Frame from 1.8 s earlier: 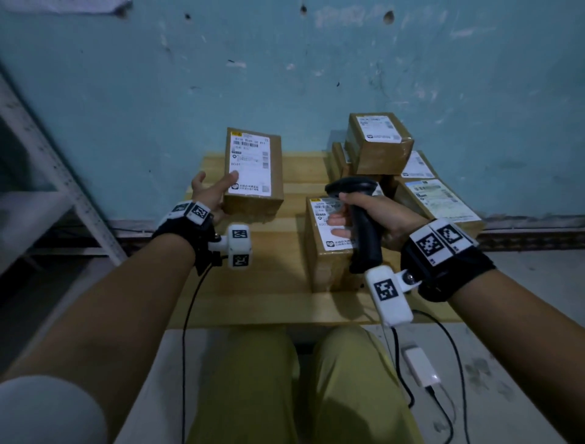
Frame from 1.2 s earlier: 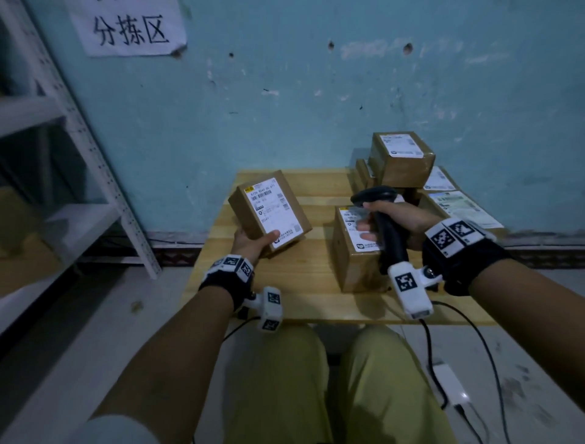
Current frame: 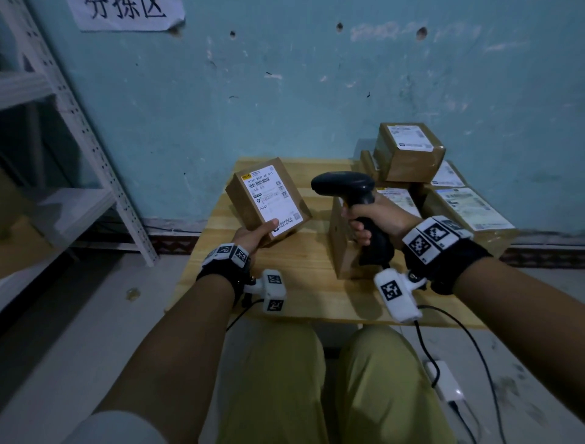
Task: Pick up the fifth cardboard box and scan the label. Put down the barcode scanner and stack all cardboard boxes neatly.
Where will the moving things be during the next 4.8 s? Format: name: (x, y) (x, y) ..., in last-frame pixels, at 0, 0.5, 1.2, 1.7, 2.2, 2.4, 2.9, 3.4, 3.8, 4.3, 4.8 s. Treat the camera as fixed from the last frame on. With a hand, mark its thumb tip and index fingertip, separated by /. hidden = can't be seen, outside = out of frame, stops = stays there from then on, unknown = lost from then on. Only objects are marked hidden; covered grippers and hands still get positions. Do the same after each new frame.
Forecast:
black barcode scanner: (360, 207) (359, 210) (359, 208) (359, 208) (360, 209) (360, 204) (356, 209) (330, 214) (268, 228) (249, 245) (247, 250)
small cardboard box with white label: (268, 200) (269, 201) (270, 201) (273, 202) (318, 174) (336, 180) (341, 177) stops
left hand: (282, 221)/(273, 221) (282, 223)/(270, 221) (282, 224)/(270, 223) (277, 198)/(268, 212) (316, 175)/(308, 187) (333, 170)/(323, 191) (319, 166)/(325, 188) (331, 165)/(324, 186) (267, 204)/(267, 194) (246, 229)/(247, 224) (244, 236)/(242, 221)
right hand: (344, 217)/(348, 215) (345, 223)/(346, 219) (347, 222)/(346, 218) (346, 221)/(346, 217) (343, 221)/(343, 217) (344, 218)/(345, 218) (338, 218)/(348, 219) (310, 224)/(314, 220) (270, 266)/(279, 244) (253, 273)/(264, 257) (252, 284)/(263, 261)

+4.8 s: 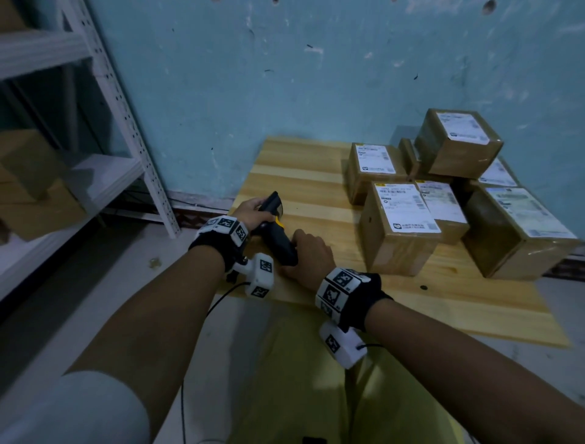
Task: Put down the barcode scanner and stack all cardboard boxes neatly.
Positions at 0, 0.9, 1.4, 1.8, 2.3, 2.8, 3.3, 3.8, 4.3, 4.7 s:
black barcode scanner: (277, 233) (277, 277) stops
tall cardboard box with white label: (400, 226) (400, 226) (400, 226) (415, 233) (399, 177) (294, 105) (278, 135) (275, 128) stops
left hand: (274, 219)/(272, 203) (290, 181)/(284, 159) (392, 211)/(398, 206) (396, 229)/(398, 217) (382, 173)/(393, 155) (308, 112)/(288, 85) (270, 144)/(267, 123) (268, 135)/(264, 113) (304, 126)/(297, 116) (360, 172)/(359, 156)
right hand: (279, 269)/(292, 247) (294, 228)/(308, 208) (411, 197)/(428, 192) (403, 217)/(403, 217) (389, 168)/(381, 165) (290, 110)/(302, 88) (273, 139)/(284, 115) (271, 132)/(283, 111) (316, 110)/(330, 114) (376, 171)/(387, 165)

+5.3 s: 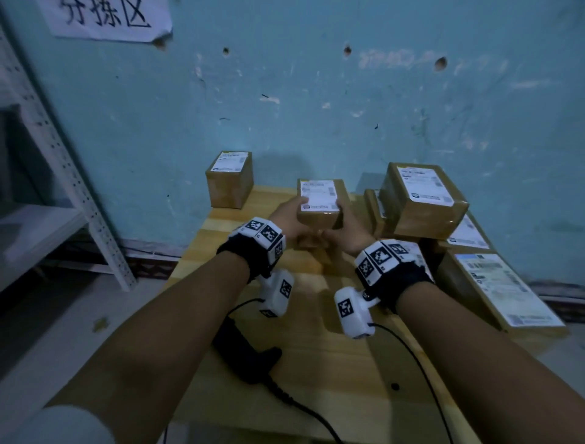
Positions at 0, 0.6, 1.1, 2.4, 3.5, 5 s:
small cardboard box with white label: (322, 207) (272, 203) (264, 188) stops
taped cardboard box with white label: (422, 200) (422, 200) (422, 200) (417, 200) (320, 223) (303, 186)
left hand: (310, 229)/(306, 202) (237, 183)/(240, 166) (220, 183)/(228, 167) (409, 201)/(399, 189) (312, 235)/(309, 219) (280, 197)/(279, 175)
right hand: (315, 237)/(334, 203) (279, 208)/(280, 202) (268, 191)/(263, 174) (449, 188)/(480, 178) (324, 240)/(336, 224) (295, 203)/(306, 175)

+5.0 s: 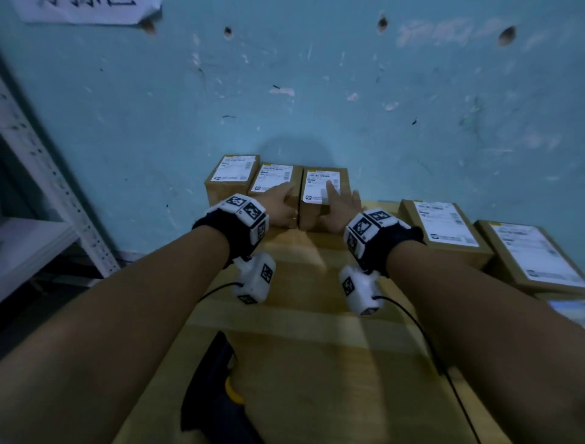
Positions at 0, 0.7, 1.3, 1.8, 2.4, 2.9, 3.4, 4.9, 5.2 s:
narrow cardboard box with pale label: hidden (524, 369) (452, 343) (300, 240) (230, 156) (227, 156) (233, 153) stops
medium cardboard box with white label: (444, 233) (444, 233) (444, 233) (444, 233) (444, 233) (444, 233) hidden (405, 179) (319, 129)
left hand: (297, 214)/(295, 185) (454, 339)/(462, 334) (419, 338)/(413, 329) (287, 259)/(288, 230) (220, 168)/(217, 145) (209, 174)/(195, 148) (274, 171)/(279, 144) (400, 197)/(391, 168) (309, 136)/(297, 108)
right hand: (315, 219)/(328, 184) (492, 325)/(493, 314) (414, 349)/(428, 307) (286, 258)/(312, 222) (230, 165)/(242, 143) (223, 165)/(238, 138) (368, 161)/(396, 131) (411, 199)/(419, 166) (318, 158)/(333, 118)

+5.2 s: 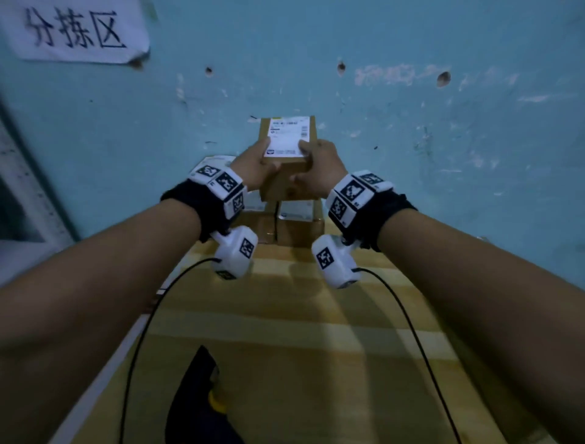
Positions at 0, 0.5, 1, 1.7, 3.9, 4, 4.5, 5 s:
medium cardboard box with white label: (288, 156) (270, 187) (251, 182) stops
flat cardboard box with white label: (463, 255) (463, 255) (463, 255) hidden (305, 183) stops
left hand: (279, 162)/(268, 138) (222, 167)/(232, 153) (215, 189)/(218, 169) (222, 185)/(214, 174) (265, 191)/(271, 170) (269, 189)/(273, 163) (270, 185)/(287, 169) (345, 214)/(367, 218)
right hand: (287, 181)/(301, 146) (273, 191)/(281, 169) (257, 181)/(259, 165) (352, 214)/(369, 194) (282, 173)/(316, 165) (291, 171)/(304, 160) (288, 189)/(297, 168) (351, 195)/(386, 163)

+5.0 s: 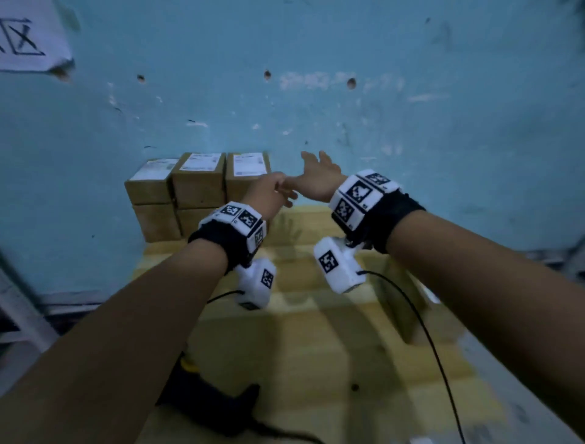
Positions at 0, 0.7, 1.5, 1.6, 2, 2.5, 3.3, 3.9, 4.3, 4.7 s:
long cardboard box with greenish label: (420, 307) (416, 287) (395, 291) (393, 291) (368, 264) (283, 204) (151, 136) (142, 151) (147, 149) (153, 148)
left hand: (278, 197)/(293, 198) (423, 291)/(420, 272) (435, 304)/(401, 279) (430, 309)/(406, 284) (396, 279)/(364, 251) (278, 186)/(265, 186) (130, 116)/(148, 129) (106, 117)/(123, 132) (106, 116)/(122, 135) (117, 114)/(135, 136)
right hand: (279, 181)/(304, 154) (449, 279)/(464, 301) (436, 299)/(427, 300) (430, 306)/(423, 295) (400, 285)/(413, 267) (290, 229)/(308, 181) (165, 159)/(167, 101) (149, 176)/(156, 130) (160, 180)/(164, 141) (227, 180)/(242, 163)

